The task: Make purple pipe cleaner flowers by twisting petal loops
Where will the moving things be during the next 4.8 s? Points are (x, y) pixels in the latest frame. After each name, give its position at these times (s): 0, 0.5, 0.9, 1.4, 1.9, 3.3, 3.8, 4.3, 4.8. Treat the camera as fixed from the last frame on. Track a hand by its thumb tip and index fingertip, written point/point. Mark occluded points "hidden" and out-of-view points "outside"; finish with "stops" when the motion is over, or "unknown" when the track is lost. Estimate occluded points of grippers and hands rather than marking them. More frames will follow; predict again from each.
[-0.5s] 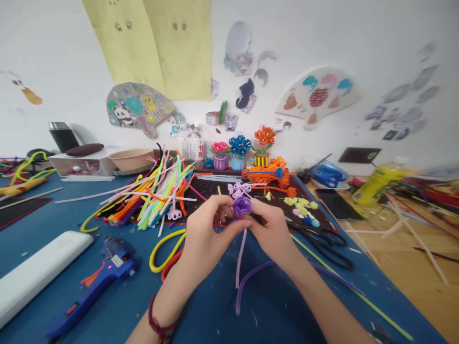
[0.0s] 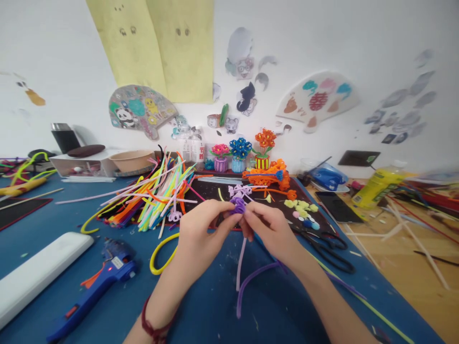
purple pipe cleaner flower: (239, 205) (237, 213) (237, 215) (239, 220) (239, 222) (242, 218) stops
left hand: (236, 214)/(235, 212) (232, 219)/(235, 222) (232, 216)/(229, 222) (235, 225)/(229, 238) (234, 221)/(227, 235) (231, 223)/(232, 233) (240, 226)/(239, 231) (238, 223)/(237, 234) (238, 223)/(238, 234)
right hand: (243, 211)/(245, 231) (240, 219)/(242, 234) (243, 219)/(248, 232) (246, 225)/(254, 236) (245, 224)/(255, 237) (246, 229)/(257, 240) (251, 213)/(265, 232) (247, 219)/(263, 238) (249, 217)/(262, 236)

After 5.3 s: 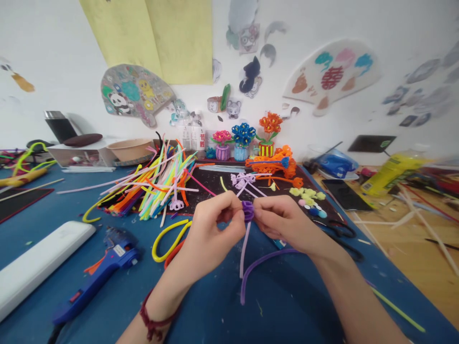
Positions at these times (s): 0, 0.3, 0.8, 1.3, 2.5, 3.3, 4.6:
purple pipe cleaner flower: (247, 210) (247, 207) (247, 205) (248, 199) (250, 199) (249, 201) (247, 213)
left hand: (239, 213)/(238, 225) (234, 213)/(235, 224) (234, 205)/(237, 221) (241, 206)/(243, 211) (248, 209)/(243, 218) (244, 203)/(245, 209) (243, 214)/(243, 224)
right hand: (248, 217)/(267, 229) (251, 213)/(267, 229) (250, 215)/(259, 231) (254, 202)/(261, 221) (254, 208)/(267, 221) (253, 214)/(266, 224) (252, 222)/(268, 228)

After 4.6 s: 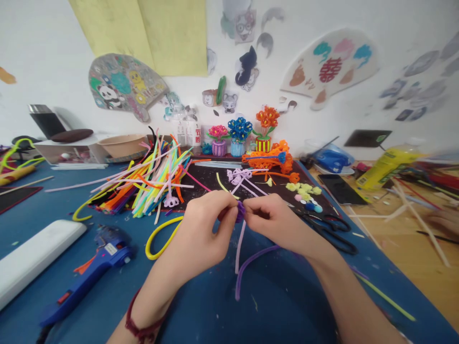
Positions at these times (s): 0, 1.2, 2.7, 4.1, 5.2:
purple pipe cleaner flower: (241, 209) (247, 221) (240, 205) (244, 189) (245, 209)
left hand: (237, 211)/(237, 221) (244, 224)/(234, 243) (236, 209)/(233, 224) (229, 199)/(230, 201) (233, 215)/(235, 225)
right hand: (247, 219)/(263, 224) (256, 227)/(275, 230) (248, 211)/(252, 220) (251, 195)/(253, 207) (252, 218)/(267, 226)

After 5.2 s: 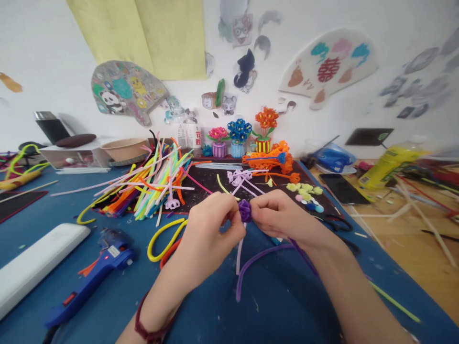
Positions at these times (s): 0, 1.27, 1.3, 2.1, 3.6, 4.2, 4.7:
purple pipe cleaner flower: (245, 210) (234, 199) (233, 199) (234, 203) (246, 195) (232, 191) (235, 206)
left hand: (233, 216)/(235, 226) (226, 203)/(229, 212) (226, 203)/(228, 212) (224, 212)/(225, 223) (246, 211)/(245, 189) (228, 201)/(228, 206) (226, 212)/(232, 221)
right hand: (252, 219)/(266, 227) (241, 202)/(240, 212) (241, 203)/(239, 213) (242, 207)/(239, 216) (245, 199)/(239, 207) (238, 197)/(235, 204) (245, 207)/(234, 215)

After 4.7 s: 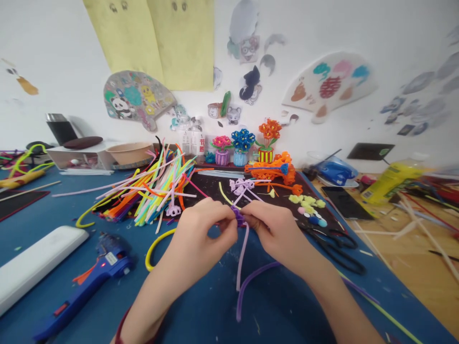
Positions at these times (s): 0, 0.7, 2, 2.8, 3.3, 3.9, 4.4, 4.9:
purple pipe cleaner flower: (239, 217) (238, 214) (241, 207) (250, 221) (253, 218) (234, 204) (233, 209) (235, 209)
left hand: (230, 223)/(236, 233) (233, 221)/(235, 238) (241, 218)/(238, 205) (259, 238)/(250, 210) (260, 243)/(255, 205) (241, 212)/(234, 202) (236, 211)/(237, 205) (238, 213)/(239, 206)
right hand: (249, 219)/(238, 226) (255, 221)/(245, 228) (239, 213)/(228, 206) (259, 220)/(253, 235) (261, 219)/(255, 232) (246, 213)/(243, 212) (246, 212)/(242, 215) (244, 213)/(242, 218)

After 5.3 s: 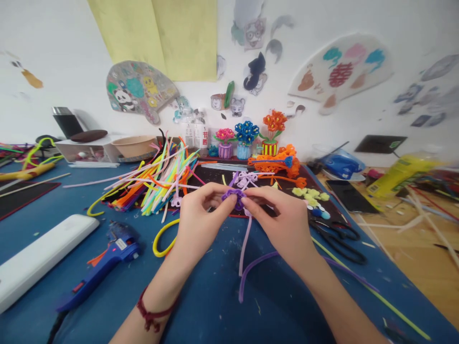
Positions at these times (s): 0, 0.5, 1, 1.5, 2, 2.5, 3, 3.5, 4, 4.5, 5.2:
left hand: (239, 198)/(237, 196) (238, 201)/(237, 200) (237, 199)/(235, 200) (239, 202)/(238, 201) (233, 195)/(231, 195) (240, 199)/(237, 195) (241, 202)/(240, 198) (241, 198)/(239, 189) (241, 198)/(233, 193) (241, 200)/(239, 194) (231, 191)/(237, 188)
right hand: (245, 200)/(241, 196) (245, 203)/(239, 204) (244, 204)/(237, 206) (244, 205)/(238, 206) (244, 203)/(240, 200) (239, 206)/(236, 212) (238, 206)/(239, 214) (249, 195)/(247, 202) (241, 205)/(240, 200) (245, 203)/(240, 201) (240, 205)/(239, 188)

